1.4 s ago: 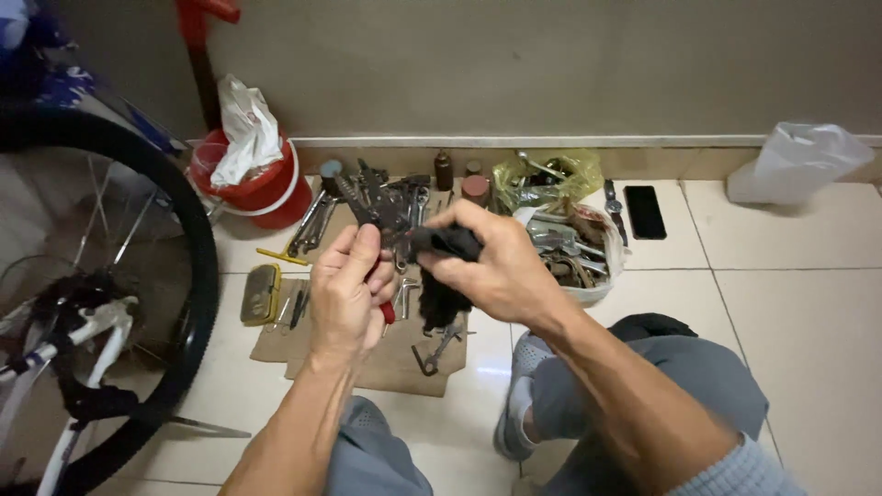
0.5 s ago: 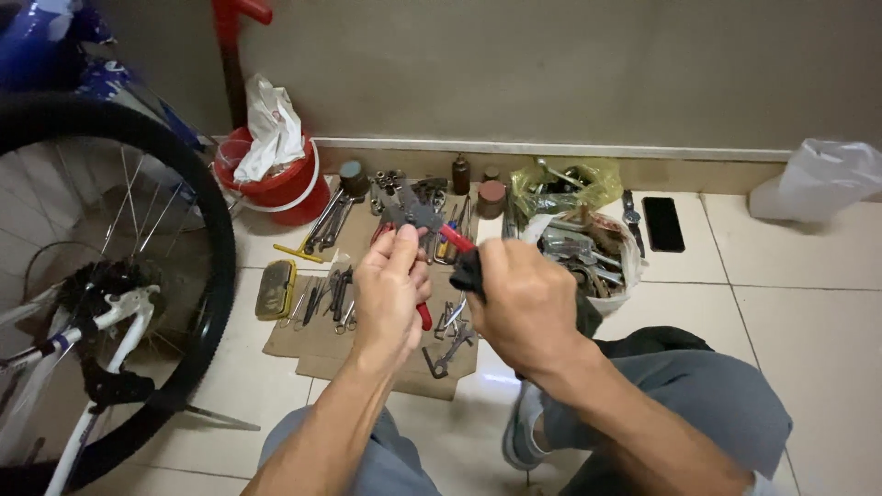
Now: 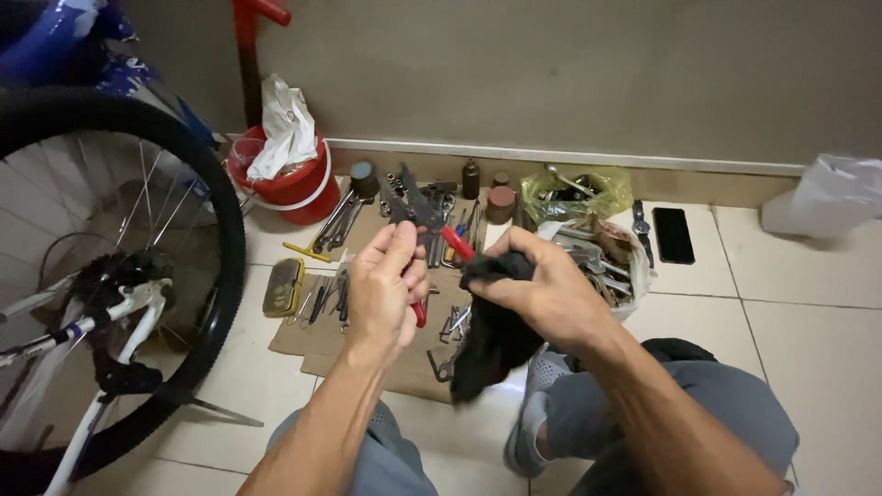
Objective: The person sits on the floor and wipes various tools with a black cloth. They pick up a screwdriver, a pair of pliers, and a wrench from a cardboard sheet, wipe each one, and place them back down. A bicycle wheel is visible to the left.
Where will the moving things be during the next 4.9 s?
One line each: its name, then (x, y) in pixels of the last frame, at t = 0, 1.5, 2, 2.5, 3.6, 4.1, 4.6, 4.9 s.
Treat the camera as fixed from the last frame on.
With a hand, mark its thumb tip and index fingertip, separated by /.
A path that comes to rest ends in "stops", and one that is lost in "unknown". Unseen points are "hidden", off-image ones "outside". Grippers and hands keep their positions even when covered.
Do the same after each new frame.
red-handled wire stripper: (423, 216) (482, 232) (479, 231) (459, 248) (459, 203) (466, 221) (466, 234) (457, 225)
black cloth: (492, 324) (492, 214) (487, 221) (470, 280) (506, 276) (497, 287) (498, 254) (495, 307)
left hand: (406, 221)/(424, 225) (448, 251)/(462, 268) (445, 249)/(461, 268) (448, 252)/(458, 259) (410, 236)/(443, 249) (419, 233)/(443, 270) (425, 244)/(448, 265) (419, 239)/(439, 260)
right hand: (470, 291)/(476, 269) (489, 217)/(486, 209) (489, 216)/(481, 203) (466, 240)/(457, 223) (519, 218)/(518, 205) (502, 247)/(507, 229) (489, 224)/(491, 206) (488, 253)/(490, 230)

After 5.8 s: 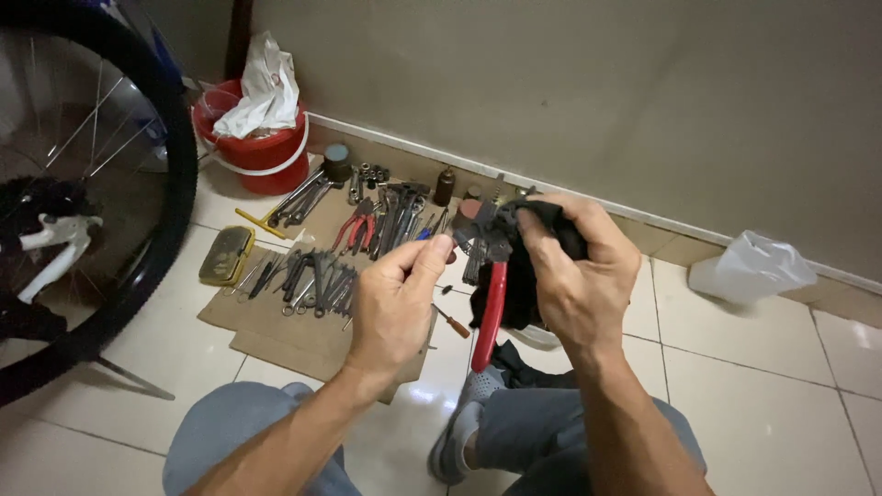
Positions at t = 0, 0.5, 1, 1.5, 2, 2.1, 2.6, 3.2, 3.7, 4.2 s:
red-handled wire stripper: (491, 234) (483, 225) (474, 222) (467, 201) (463, 193) (456, 193) (448, 211) (448, 208) (418, 186) (436, 178)
black cloth: (531, 262) (519, 263) (507, 313) (506, 357) (486, 322) (480, 330) (508, 306) (496, 373) (477, 340) (513, 355)
left hand: (441, 242)/(457, 259) (430, 236)/(450, 255) (425, 228)/(445, 244) (418, 232)/(428, 236) (418, 232)/(430, 239) (414, 233)/(429, 242) (452, 233)/(460, 262) (433, 224)/(464, 231) (412, 210)/(458, 193) (427, 215)/(464, 205)
right hand: (524, 218)/(528, 204) (509, 209)/(516, 193) (503, 267)/(513, 253) (501, 306)/(512, 291) (477, 313)/(509, 287) (478, 313)/(507, 286) (498, 295)/(519, 289) (492, 290)/(523, 279) (476, 318)/(502, 289) (522, 303)/(542, 270)

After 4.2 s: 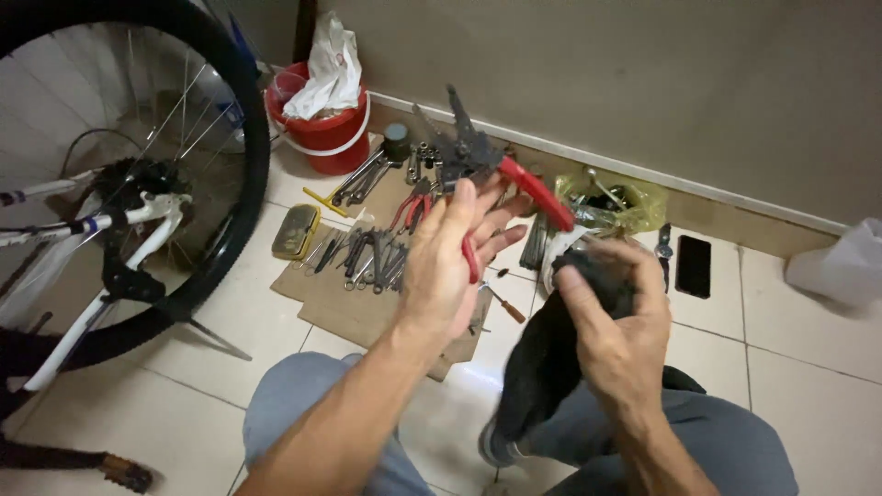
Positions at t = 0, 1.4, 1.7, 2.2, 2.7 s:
red-handled wire stripper: (473, 157) (508, 227) (520, 245) (531, 257) (489, 237)
black cloth: (551, 338) (554, 315) (550, 322) (553, 327) (578, 298)
left hand: (463, 195)/(501, 184) (540, 278)/(517, 265) (537, 298)/(519, 291) (532, 311)/(518, 306) (502, 263)/(501, 251)
right hand: (561, 285)/(583, 250) (544, 254)/(542, 234) (550, 252)/(538, 236) (553, 243)/(535, 222) (572, 230)/(564, 201)

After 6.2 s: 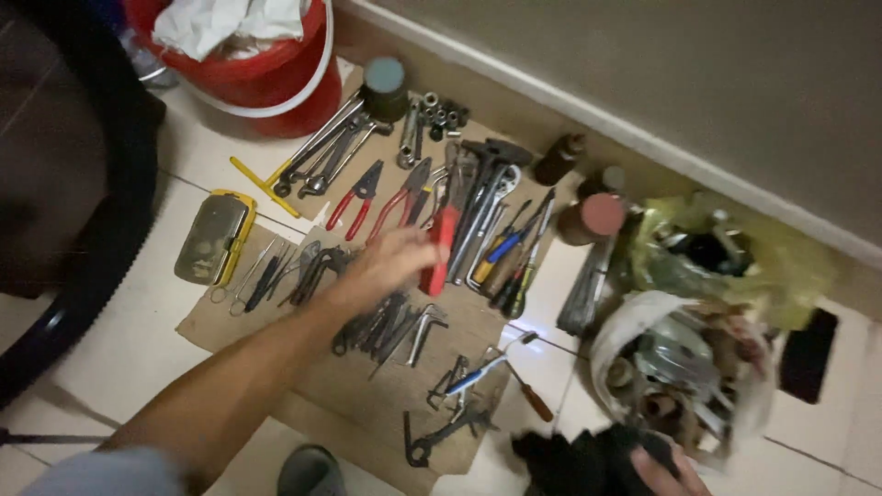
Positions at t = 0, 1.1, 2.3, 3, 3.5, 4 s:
left hand: (448, 260)/(442, 250) outside outside outside outside outside

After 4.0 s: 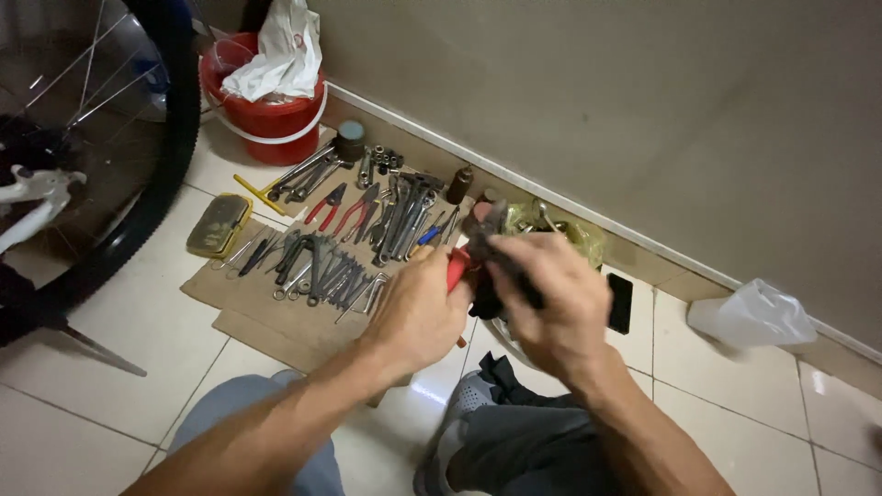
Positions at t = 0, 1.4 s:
black cloth: (504, 282) (526, 271)
left hand: (467, 287)/(462, 279) (474, 292)/(448, 260)
right hand: (497, 261)/(495, 238) (543, 226)/(539, 209)

